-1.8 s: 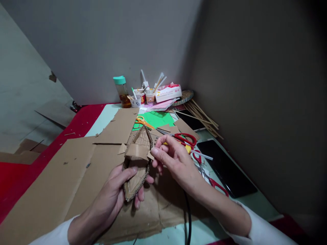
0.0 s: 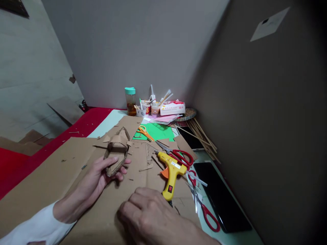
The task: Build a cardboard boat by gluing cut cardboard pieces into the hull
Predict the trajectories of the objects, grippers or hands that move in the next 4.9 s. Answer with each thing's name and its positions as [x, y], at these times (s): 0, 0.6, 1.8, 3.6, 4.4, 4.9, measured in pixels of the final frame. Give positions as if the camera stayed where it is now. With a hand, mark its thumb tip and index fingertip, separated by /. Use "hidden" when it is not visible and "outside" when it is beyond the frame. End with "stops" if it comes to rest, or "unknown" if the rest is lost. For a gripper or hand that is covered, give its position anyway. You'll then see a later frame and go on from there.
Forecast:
cardboard boat hull: [118, 150] [111, 148] [103, 143] [122, 155] [124, 161] [125, 163]
left hand: [124, 159]/[126, 161] [119, 155]/[119, 154] [109, 150]/[112, 148] [124, 162]/[124, 163] [127, 165]/[127, 171] [122, 160]/[122, 157]
right hand: [128, 220]/[123, 217] [134, 186]/[137, 163] [133, 142]/[134, 136] outside/[161, 240] [154, 153]/[151, 155] [153, 157]/[150, 159]

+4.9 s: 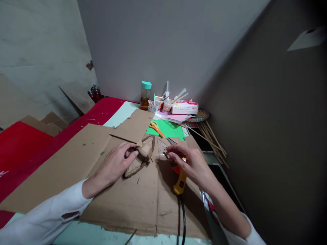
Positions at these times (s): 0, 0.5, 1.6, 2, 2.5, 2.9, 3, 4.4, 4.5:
cardboard boat hull: [142, 154] [140, 154] [143, 159] stops
left hand: [140, 152]/[139, 149] [139, 153]/[140, 137] [143, 155]/[146, 145] [143, 155]/[144, 148] [144, 155]/[144, 146] [142, 155]/[143, 149] stops
right hand: [170, 153]/[165, 154] [154, 158]/[154, 150] [167, 152]/[161, 148] [164, 153]/[160, 151] [153, 162]/[152, 160] [154, 161]/[152, 160] [154, 161]/[151, 160] [152, 164]/[149, 154] [153, 164]/[149, 154]

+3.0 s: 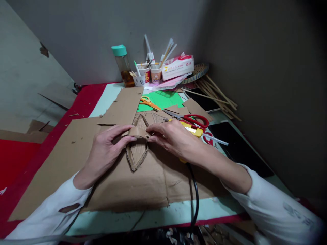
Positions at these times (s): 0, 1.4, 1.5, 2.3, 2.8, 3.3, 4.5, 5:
cardboard boat hull: [137, 141] [136, 141] [135, 141] [137, 142] [139, 142] [139, 145] [138, 148] [138, 148]
long cardboard strip: [196, 108] [196, 108] [196, 108] [196, 108] [196, 108] [196, 108] [192, 106] [193, 94]
left hand: [134, 135]/[135, 129] [128, 126]/[131, 129] [130, 127]/[133, 131] [131, 130]/[134, 132] [128, 125]/[135, 132] [115, 118]/[123, 124] [123, 125]/[121, 125] [121, 125]/[120, 124]
right hand: [151, 137]/[147, 137] [148, 141]/[143, 132] [149, 141]/[143, 132] [150, 143]/[144, 134] [148, 137]/[146, 134] [148, 143]/[143, 133] [195, 110]/[197, 105] [194, 98]/[196, 94]

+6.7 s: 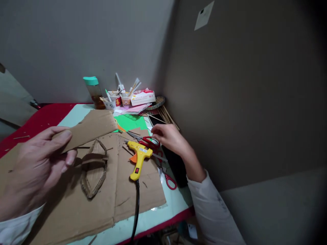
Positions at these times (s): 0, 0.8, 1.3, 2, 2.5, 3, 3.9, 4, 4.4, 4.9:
long cardboard strip: [86, 132] [76, 130] [68, 125] [81, 132] [88, 134] [89, 137] [87, 145] [89, 146] [95, 150] [95, 153]
red-handled scissors: [145, 140] [164, 118] [130, 149] [123, 149] [127, 149] [127, 148] [129, 151] [130, 152] [129, 154] [128, 154]
left hand: [74, 138]/[73, 133] [70, 131]/[62, 131] [56, 128]/[53, 127] [70, 134]/[76, 132] [79, 134]/[82, 131] [83, 137]/[84, 134] [102, 135]/[108, 145] [105, 136]/[108, 147] [111, 139]/[105, 155] [115, 144]/[107, 159]
right hand: [152, 135]/[152, 136] [152, 124]/[156, 113] [111, 168]/[120, 150] [104, 152]/[116, 151] [110, 150]/[118, 151] [110, 149]/[121, 151] [123, 154]/[129, 157] [118, 155]/[129, 157] [105, 155]/[129, 159] [103, 163]/[121, 154]

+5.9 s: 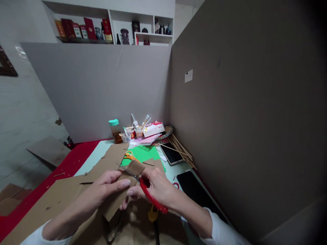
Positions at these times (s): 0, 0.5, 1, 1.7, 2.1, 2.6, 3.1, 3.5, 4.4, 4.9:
long cardboard strip: [121, 191] [117, 198] [120, 172] [115, 150] hidden hidden hidden hidden hidden hidden
red-handled scissors: [145, 187] [145, 187] [153, 174] [164, 160] [160, 166] [160, 166] [152, 178] stops
small square cardboard piece: hidden [138, 169] [136, 173] [135, 176] [136, 174] [129, 153] [117, 150] [126, 152] [130, 157] [131, 157]
left hand: [136, 182]/[132, 194] [139, 183]/[135, 194] [135, 171]/[133, 178] [139, 162]/[139, 158] [138, 174]/[138, 169] [132, 151]/[131, 152] [121, 149]/[116, 149] [129, 155]/[123, 150] [133, 161]/[125, 152] [133, 160]/[128, 150]
right hand: [124, 197]/[133, 189] [123, 193]/[131, 190] [133, 172]/[145, 176] [150, 154]/[157, 161] [146, 158]/[154, 165] [146, 159]/[152, 165] [134, 180]/[140, 174] [129, 184]/[137, 178] [129, 182]/[138, 177] [135, 177]/[144, 185]

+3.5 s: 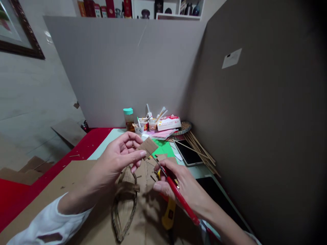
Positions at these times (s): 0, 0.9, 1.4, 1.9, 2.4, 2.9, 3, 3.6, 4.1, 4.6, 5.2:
red-handled scissors: [170, 183] [170, 184] [172, 183] [170, 184] [170, 187] [166, 190] [166, 190] [169, 188] [179, 174] [177, 176] [174, 178]
small square cardboard piece: [148, 148] [152, 154] [153, 154] [152, 154] [151, 156] [146, 162] [146, 162] [148, 157] [157, 172] [161, 176] [140, 156]
left hand: [151, 151]/[142, 143] [155, 159]/[144, 145] [154, 157]/[147, 144] [158, 158]/[155, 147] [153, 163]/[159, 152] [155, 170]/[157, 163] [156, 173]/[156, 165] [155, 165]/[154, 165] [168, 180]/[162, 184] [159, 178]/[157, 193] [143, 156]/[142, 169]
right hand: [148, 185]/[155, 177] [147, 182]/[155, 176] [153, 177]/[163, 187] [152, 179]/[169, 191] [151, 183]/[165, 198] [142, 193]/[153, 199] [144, 191]/[155, 201] [148, 188]/[164, 202] [161, 170]/[164, 179] [162, 171]/[169, 183] [152, 178]/[156, 174]

